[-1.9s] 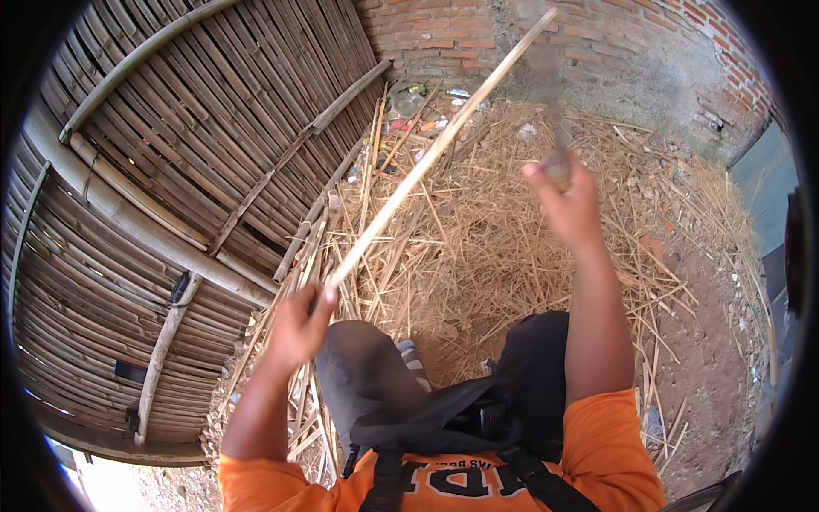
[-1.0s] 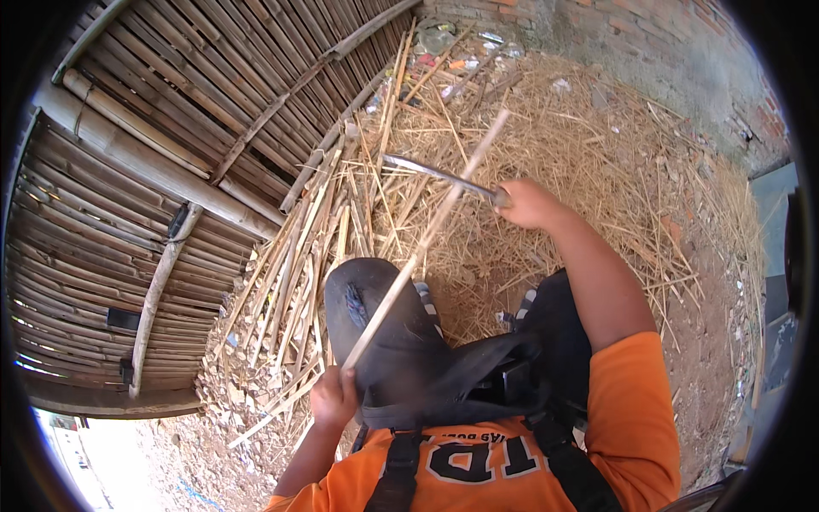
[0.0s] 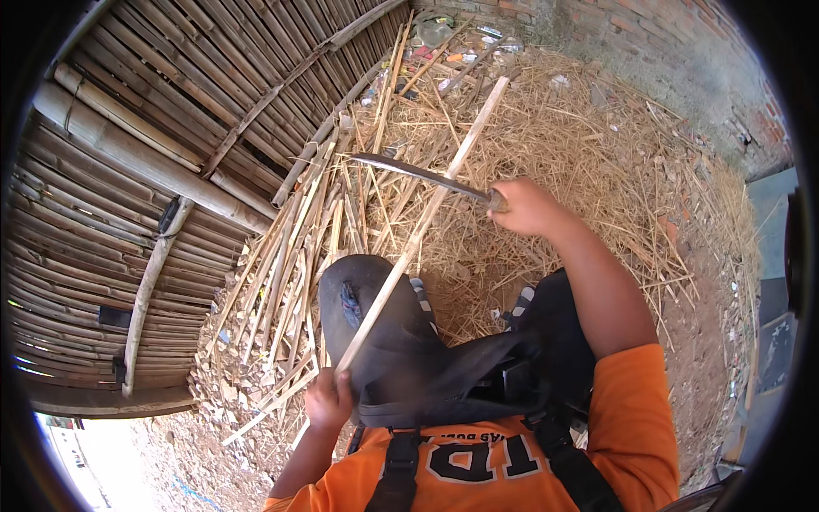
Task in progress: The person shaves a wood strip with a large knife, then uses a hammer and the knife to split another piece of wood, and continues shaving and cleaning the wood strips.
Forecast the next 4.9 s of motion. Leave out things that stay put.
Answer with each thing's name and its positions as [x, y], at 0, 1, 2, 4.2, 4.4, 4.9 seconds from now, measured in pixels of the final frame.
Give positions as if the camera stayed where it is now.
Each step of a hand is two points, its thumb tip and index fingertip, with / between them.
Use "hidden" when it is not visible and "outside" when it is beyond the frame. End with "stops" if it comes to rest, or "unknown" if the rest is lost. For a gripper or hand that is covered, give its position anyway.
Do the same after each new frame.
large knife with wooden handle: [433, 178] [398, 264] [423, 196] [423, 200] [472, 164] [472, 149]
long pale bamboo strip: [404, 260] [402, 263] [394, 246] [398, 269] [397, 279] [396, 276]
left hand: [344, 372]/[337, 381] [340, 376]/[335, 382] [331, 370]/[334, 381] [317, 386]/[313, 390] [317, 380]/[311, 384] [309, 388]/[305, 393]
right hand: [493, 218]/[494, 212] [457, 267]/[461, 254] [476, 234]/[482, 222] [484, 239]/[490, 224] [515, 198]/[524, 193] [516, 198]/[516, 191]

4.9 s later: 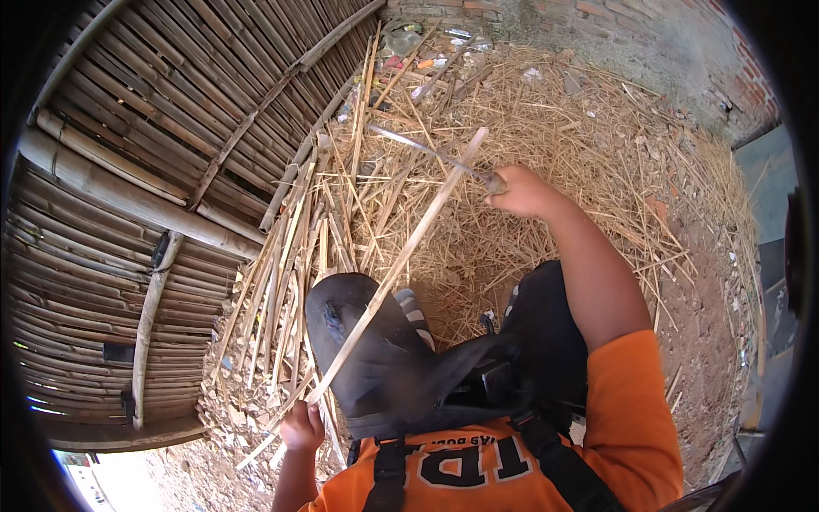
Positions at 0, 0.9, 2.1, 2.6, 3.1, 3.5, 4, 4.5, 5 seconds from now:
large knife with wooden handle: [442, 156] [421, 178] [376, 266] [421, 167] [458, 145] [463, 136] [448, 140] [430, 156] [403, 201]
right hand: [490, 200]/[491, 192] [489, 211]/[486, 204] [449, 242]/[448, 236] [469, 208]/[476, 201] [485, 195]/[494, 192] [490, 191]/[498, 185] [491, 189]/[500, 188] [477, 200]/[486, 195] [457, 225]/[461, 216]

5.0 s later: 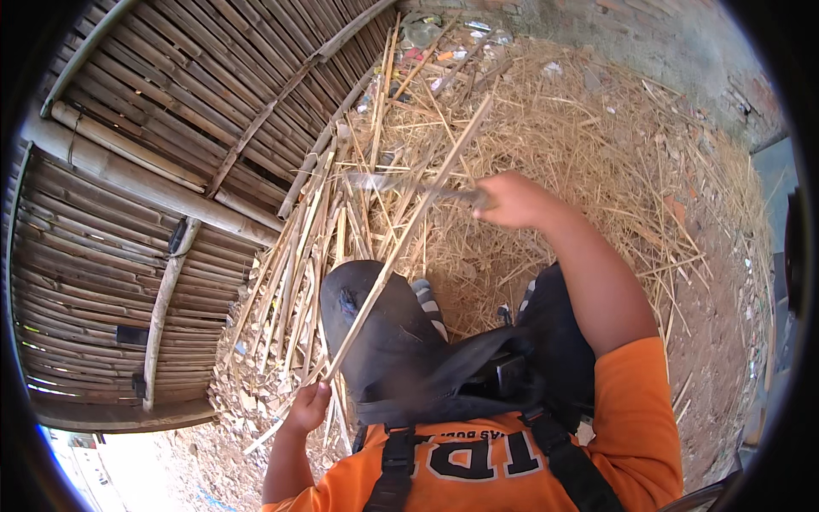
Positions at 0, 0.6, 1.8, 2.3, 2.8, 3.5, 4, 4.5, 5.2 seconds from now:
large knife with wooden handle: [422, 189] [398, 248] [507, 123] [554, 111] [565, 125] [618, 155] [605, 145] [600, 147] [594, 143]
long pale bamboo strip: [386, 271] [384, 272] [387, 274] [289, 261] [299, 251] hidden hidden hidden hidden
thin bamboo offcut: hidden hidden hidden hidden hidden hidden hidden [369, 158] [378, 141]
left hand: [323, 382]/[327, 402] [327, 385]/[330, 394] [322, 393]/[321, 400] [270, 345]/[272, 356] [296, 319]/[278, 320] [382, 277]/[382, 252] [354, 266]/[346, 255] [369, 255]/[352, 245] [367, 242]/[366, 241]
right hand: [477, 216]/[480, 207] [464, 241]/[468, 227] [532, 172]/[539, 161] [551, 164]/[562, 164] [561, 170]/[575, 174] [608, 204]/[617, 212] [599, 194]/[608, 202] [594, 198]/[604, 205] [587, 191]/[599, 198]

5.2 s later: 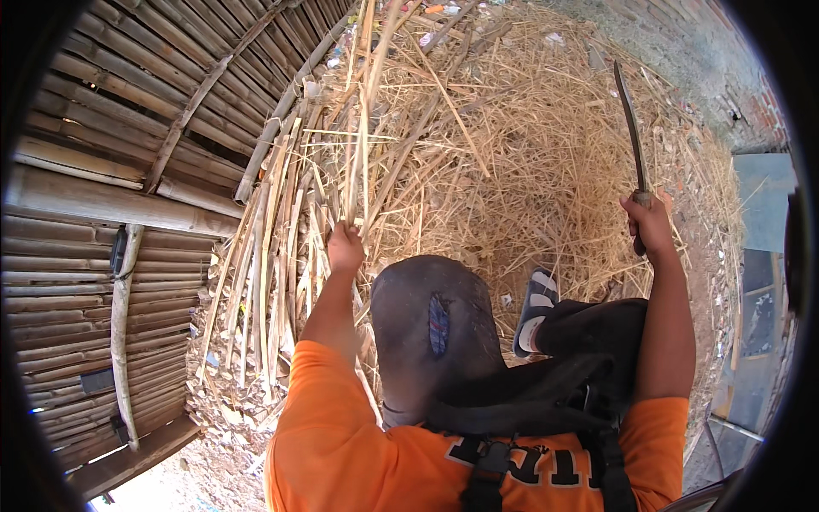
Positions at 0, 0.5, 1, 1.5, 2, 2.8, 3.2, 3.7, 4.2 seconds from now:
large knife with wooden handle: [637, 151] [641, 145] [650, 145] [644, 141] [639, 140] [633, 140] [634, 141] [626, 137] [618, 137]
thick weathered bamboo slat: hidden hidden hidden hidden hidden hidden [287, 245] [275, 256] [237, 271]
thin bamboo offcut: [366, 105] [372, 89] [366, 118] stops
left hand: [350, 228]/[347, 225] [294, 218]/[267, 216] [322, 303]/[291, 293] [296, 295]/[276, 294] [304, 307]/[297, 306] [290, 301]/[264, 290] [284, 306]/[278, 295] [274, 319]/[268, 329] [228, 399]/[226, 411]
right hand: [623, 199]/[634, 208] [626, 191]/[635, 202] [632, 187]/[640, 199] [626, 186]/[635, 196] [622, 185]/[630, 193] [619, 188]/[629, 198] [621, 189]/[628, 195] [613, 185]/[621, 192] [607, 183]/[614, 189]

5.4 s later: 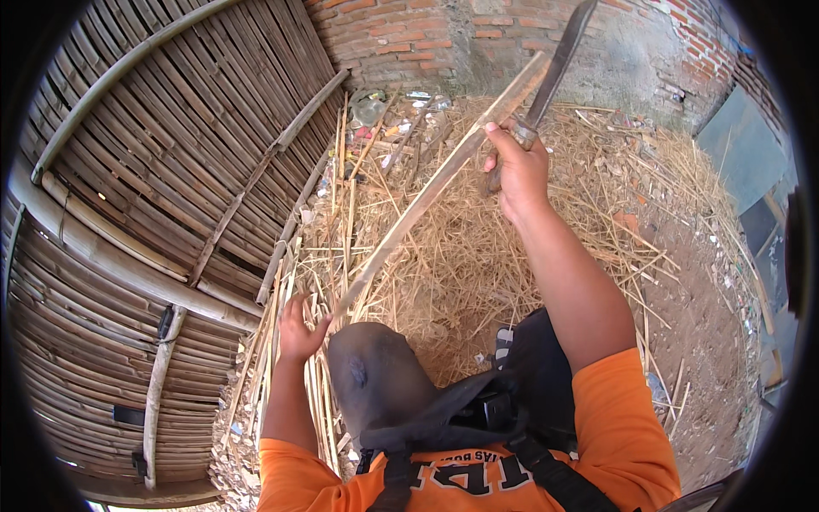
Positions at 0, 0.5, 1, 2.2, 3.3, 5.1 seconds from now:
large knife with wooden handle: [544, 96] [385, 74] [414, 100] [372, 155] [278, 215] [258, 195]
thick weathered bamboo slat: [429, 195] [415, 189] [387, 199] [365, 213] [367, 223] [394, 224]
left hand: [327, 314]/[306, 295] [428, 218]/[423, 206] [395, 220]/[388, 221] [424, 307]/[405, 261] [255, 315]/[276, 280] [238, 293]/[254, 299]
right hand: [491, 122]/[494, 128] [402, 159]/[411, 150] [443, 171]/[459, 115] [377, 217]/[425, 155] [350, 218]/[360, 208] [547, 362]/[558, 365]

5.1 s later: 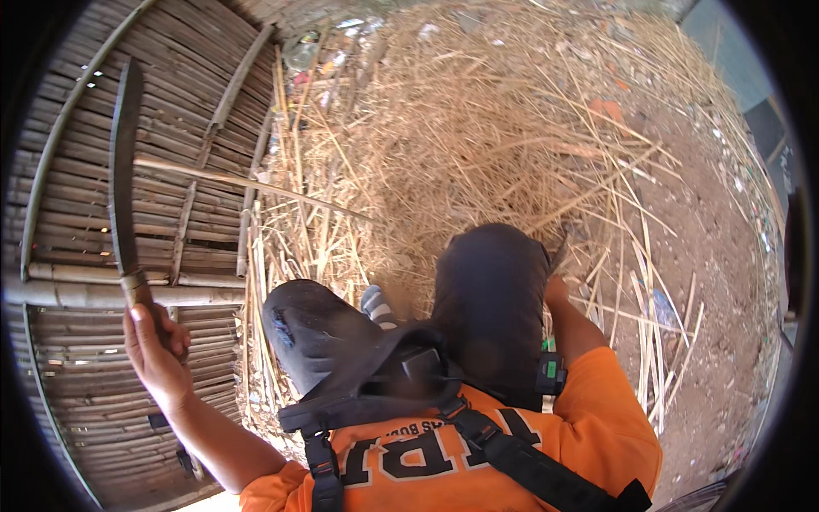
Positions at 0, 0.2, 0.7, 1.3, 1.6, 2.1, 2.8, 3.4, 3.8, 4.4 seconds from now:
large knife with wooden handle: [124, 224] [138, 222] [140, 221] [145, 209] [146, 209] [145, 209] [150, 205] [155, 214] stops
thick weathered bamboo slat: [256, 186] [249, 185] [227, 201] [196, 225] [189, 234] [188, 234] [201, 235] stops
hammer with dark handle: [558, 253] [570, 256] [591, 262] [623, 271] [605, 139] outside [121, 63] [139, 109] [155, 101] [136, 121]
left hand: [133, 305]/[151, 302] [148, 295]/[160, 275] [150, 296]/[157, 272] [161, 288]/[167, 262] [165, 283]/[168, 253] [164, 283]/[166, 258] [168, 279]/[170, 254] [173, 284]/[175, 262] [168, 277]/[166, 257] [170, 281]/[172, 258]
right hand: [536, 278]/[551, 280] [557, 273]/[566, 275] [557, 281]/[564, 276] [632, 280]/[638, 278] [651, 177]/[660, 184] [138, 6]/outside [139, 82]/[167, 24] [152, 120]/[176, 58] [175, 115]/[190, 58] [156, 119]/[153, 80]

